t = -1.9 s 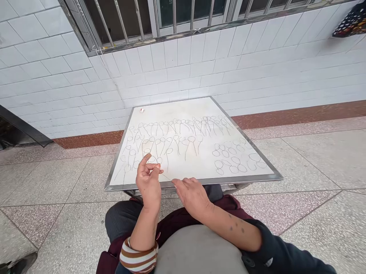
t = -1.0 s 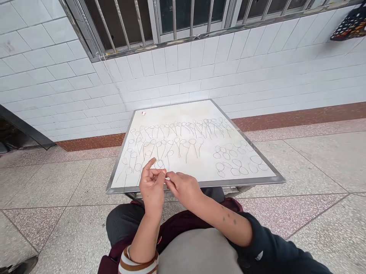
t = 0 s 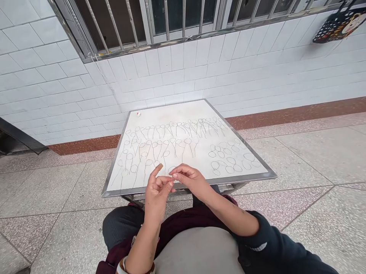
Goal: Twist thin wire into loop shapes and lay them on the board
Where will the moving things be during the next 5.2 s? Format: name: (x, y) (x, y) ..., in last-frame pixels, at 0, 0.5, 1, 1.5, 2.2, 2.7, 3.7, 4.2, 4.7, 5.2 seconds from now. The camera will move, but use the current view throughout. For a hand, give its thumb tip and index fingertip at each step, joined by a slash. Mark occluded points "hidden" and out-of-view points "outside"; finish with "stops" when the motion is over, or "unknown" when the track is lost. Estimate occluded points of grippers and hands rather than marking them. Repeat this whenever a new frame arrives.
thin wire loop with twisted stem: (173, 176) (172, 183) (173, 180) (178, 181) (192, 165) (183, 171) (205, 141) (204, 141) (201, 147) (201, 147)
left hand: (173, 181)/(162, 165) (172, 183)/(173, 179) (171, 191)/(176, 191) (174, 196)/(178, 196) (174, 209)/(180, 218) (179, 188)/(183, 188) (180, 202)/(182, 206) (180, 199)/(181, 203) (178, 199)/(179, 202) (176, 200)/(177, 202)
right hand: (173, 174)/(171, 176) (172, 180)/(172, 183) (173, 181)/(174, 186) (179, 179)/(180, 182) (192, 161)/(193, 164) (184, 169)/(185, 171) (204, 139)/(206, 138) (204, 139)/(206, 137) (216, 150)/(217, 152) (213, 152)/(216, 149)

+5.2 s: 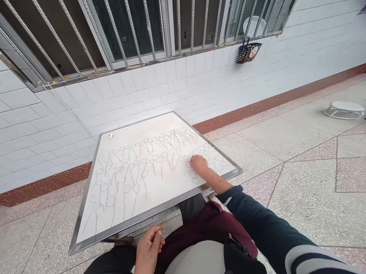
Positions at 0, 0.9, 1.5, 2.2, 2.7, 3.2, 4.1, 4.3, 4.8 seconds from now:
thin wire loop with long tail: (189, 163) (139, 209) (129, 225) (127, 235) (130, 242) (131, 245) (130, 236) (129, 235) (127, 238)
left hand: (162, 229)/(165, 229) (143, 210)/(135, 196) (136, 226)/(130, 210) (137, 230)/(130, 215) (141, 231)/(133, 216) (140, 231)/(132, 214) (142, 229)/(131, 217) (141, 228)/(131, 218) (136, 228)/(125, 219)
right hand: (189, 162)/(192, 159) (154, 202)/(156, 203) (146, 217)/(145, 214) (144, 227)/(145, 224) (146, 222)/(146, 219) (150, 218)/(148, 219) (146, 228)/(149, 227) (145, 228)/(148, 227) (144, 234)/(146, 232)

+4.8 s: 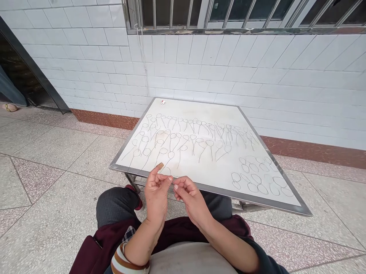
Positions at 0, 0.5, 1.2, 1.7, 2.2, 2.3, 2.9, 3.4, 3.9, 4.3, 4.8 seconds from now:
thin wire loop with long tail: (170, 176) (165, 175) (160, 176) (156, 177) (156, 174) (156, 173) (162, 176) (163, 177) (158, 176) (153, 177) (149, 182)
left hand: (171, 176)/(162, 165) (166, 175)/(156, 163) (160, 175)/(153, 164) (154, 174)/(147, 163) (156, 173)/(147, 162) (156, 173)/(147, 163) (163, 176)/(154, 164) (164, 178)/(158, 166) (158, 175)/(151, 164) (151, 175)/(144, 164) (147, 175)/(140, 164)
right hand: (175, 185)/(175, 186) (180, 186)/(176, 188) (182, 195)/(174, 191) (187, 198)/(180, 197) (169, 183)/(164, 177) (171, 184)/(164, 178) (171, 189)/(165, 183) (173, 188)/(163, 183) (171, 190)/(166, 187) (174, 195)/(169, 192) (175, 199)/(169, 199)

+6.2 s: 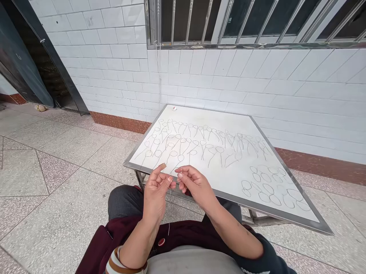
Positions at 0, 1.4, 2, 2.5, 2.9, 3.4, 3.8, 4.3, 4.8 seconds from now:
left hand: (172, 177)/(165, 165) (177, 179)/(172, 169) (179, 182)/(168, 166) (178, 182)/(170, 167) (174, 181)/(168, 168) (172, 182)/(164, 168) (165, 179)/(154, 167) (170, 178)/(159, 166) (170, 179)/(162, 165)
right hand: (179, 173)/(176, 172) (178, 174)/(178, 177) (178, 174)/(177, 175) (178, 178)/(175, 177) (177, 181)/(180, 174) (174, 184)/(177, 181) (175, 182)/(174, 184) (171, 183)/(171, 185) (172, 186)/(171, 185)

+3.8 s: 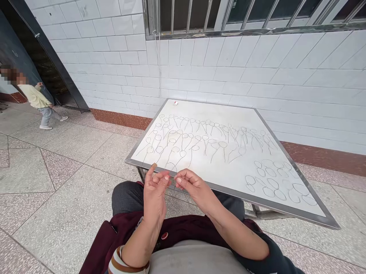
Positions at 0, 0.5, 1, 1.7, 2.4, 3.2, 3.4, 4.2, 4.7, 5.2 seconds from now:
thin wire loop with long tail: (172, 176) (172, 176) (172, 176) (174, 177) (176, 177) (175, 177) (176, 178) (174, 182) (185, 180) (177, 174)
left hand: (167, 177)/(156, 164) (172, 175)/(161, 163) (172, 176)/(163, 162) (175, 176)/(166, 164) (176, 177)/(169, 166) (175, 177)/(168, 164) (175, 177)/(168, 161) (171, 177)/(169, 169) (182, 183)/(172, 167) (177, 179)/(171, 166)
right hand: (177, 179)/(176, 181) (174, 180)/(173, 182) (174, 183)/(173, 182) (178, 181)/(175, 182) (180, 181)/(176, 181) (179, 180)/(175, 182) (178, 182)/(175, 183) (178, 185)/(176, 180) (182, 172)/(179, 174) (177, 168)/(175, 170)

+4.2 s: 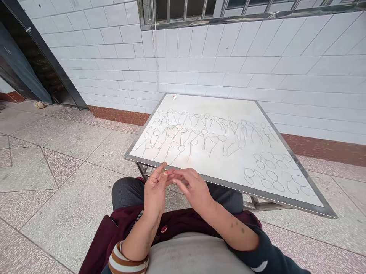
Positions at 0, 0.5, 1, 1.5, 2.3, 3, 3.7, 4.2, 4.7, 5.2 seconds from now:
thin wire loop with long tail: (170, 176) (182, 174) (174, 168) (184, 157) (195, 145) (200, 148) stops
thin wire ring: (249, 173) (249, 173) (249, 173) (249, 173) (249, 173) (249, 173) (249, 173) (242, 166) (222, 157) (210, 162)
left hand: (168, 171)/(166, 163) (179, 177)/(170, 162) (175, 173)/(169, 161) (181, 176)/(176, 166) (189, 188)/(188, 179) (181, 180)/(177, 173) (177, 178)/(173, 171) (182, 179)/(178, 172) (216, 163)/(211, 154) (205, 168)/(200, 159)
right hand: (176, 179)/(173, 174) (179, 166)/(176, 168) (175, 162)/(173, 164) (187, 151)/(185, 154) (198, 143)/(196, 145) (200, 162)/(196, 163) (247, 173)/(245, 173) (240, 172)/(237, 171) (223, 167)/(218, 165) (211, 173)/(215, 168)

